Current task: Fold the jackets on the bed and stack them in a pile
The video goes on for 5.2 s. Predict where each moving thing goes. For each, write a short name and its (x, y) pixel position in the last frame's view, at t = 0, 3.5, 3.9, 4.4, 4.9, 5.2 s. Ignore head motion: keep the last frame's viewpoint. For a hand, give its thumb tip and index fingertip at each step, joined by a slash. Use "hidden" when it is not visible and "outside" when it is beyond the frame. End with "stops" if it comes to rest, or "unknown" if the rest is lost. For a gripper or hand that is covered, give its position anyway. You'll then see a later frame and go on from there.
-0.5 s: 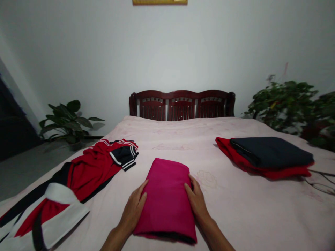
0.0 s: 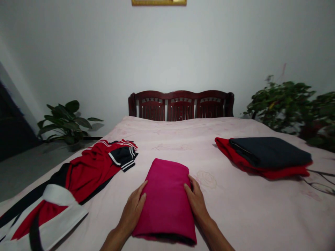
folded magenta jacket: (166, 200) (275, 147) stops
left hand: (144, 192)/(146, 181) (144, 196)/(147, 188) (145, 196)/(150, 190) stops
right hand: (185, 183)/(187, 174) (266, 169)/(272, 168) (207, 182)/(207, 176) (199, 184)/(195, 181) stops

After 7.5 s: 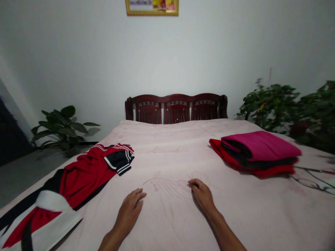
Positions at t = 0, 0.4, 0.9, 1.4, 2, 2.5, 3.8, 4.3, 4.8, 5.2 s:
red, white and navy track jacket: (72, 185) (72, 185) (72, 185) (72, 185) (72, 185) (74, 185) (165, 197) stops
right hand: (193, 185)/(189, 183) (193, 186)/(189, 183) (193, 186)/(189, 183) (193, 185)/(189, 183) (192, 185)/(188, 183) (193, 185)/(189, 183) (220, 177)/(220, 173) (213, 176)/(211, 174) (215, 177)/(215, 171) (207, 178)/(207, 171)

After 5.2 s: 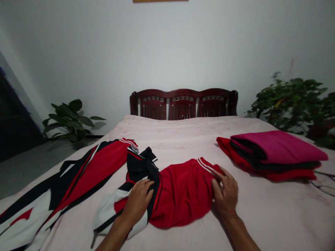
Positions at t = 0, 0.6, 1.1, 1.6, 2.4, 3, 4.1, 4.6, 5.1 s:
red, white and navy track jacket: (169, 196) (169, 195) (169, 195) (169, 195) (169, 195) (169, 195) (167, 195) (170, 151) (179, 159)
right hand: (215, 179)/(215, 171) (213, 179)/(210, 175) (213, 178)/(210, 175) (213, 178)/(210, 175) (213, 178)/(210, 175) (213, 178)/(210, 175) (194, 159)/(200, 158) (218, 132)/(216, 127) unknown

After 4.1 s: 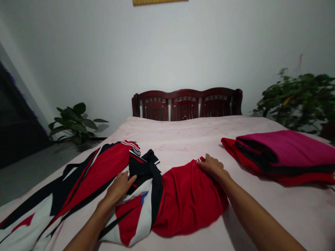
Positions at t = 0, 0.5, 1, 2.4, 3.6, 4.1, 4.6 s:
red, white and navy track jacket: (170, 200) (172, 157) (181, 163) (173, 182) (167, 190) (161, 187) (176, 178)
right hand: (198, 162)/(204, 160) (223, 133)/(221, 128) unknown

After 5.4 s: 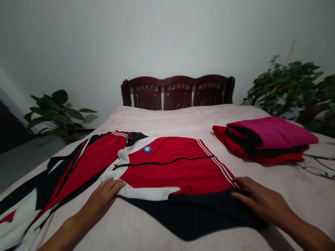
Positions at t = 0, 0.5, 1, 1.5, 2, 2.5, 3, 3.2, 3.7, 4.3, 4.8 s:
red, white and navy track jacket: (173, 173) (172, 161) (171, 162) (167, 165) (167, 168) (164, 168) (162, 168) (163, 168) (164, 171) (168, 183) (169, 182)
left hand: (114, 192)/(125, 186) (128, 158)/(131, 158) (130, 170)/(134, 167) (111, 173)/(116, 170) (117, 175)/(121, 167) (115, 182)/(122, 175) (105, 183)/(110, 183) (104, 185)/(108, 186) (100, 200)/(111, 195) (100, 206)/(115, 204) (145, 196)/(152, 182)
right hand: (233, 193)/(233, 185) (229, 133)/(218, 135) (222, 188)/(219, 180) (209, 165)/(213, 167) (201, 163)/(198, 161) (179, 145)/(177, 145) (217, 172)/(206, 168) (223, 182)/(212, 178) (225, 189)/(209, 179) (233, 200)/(218, 186) (214, 188)/(205, 176)

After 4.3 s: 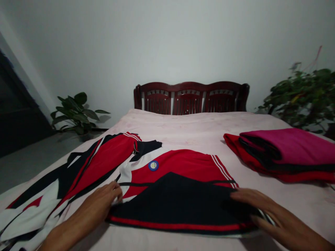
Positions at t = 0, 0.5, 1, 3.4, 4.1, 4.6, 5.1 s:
red, white and navy track jacket: (177, 188) (177, 188) (171, 185) (166, 183) (172, 184) (175, 187) (175, 184)
left hand: (112, 202)/(125, 203) (153, 199)/(161, 186) (142, 158)/(138, 159) (139, 160)/(142, 154) (142, 162)/(137, 167) (148, 163)/(147, 163) (159, 178)/(161, 177)
right hand: (248, 215)/(230, 198) (225, 200)/(216, 186) (190, 154)/(190, 149) (164, 139)/(163, 139) (190, 145)/(188, 143) (208, 158)/(205, 158) (216, 136)/(211, 131)

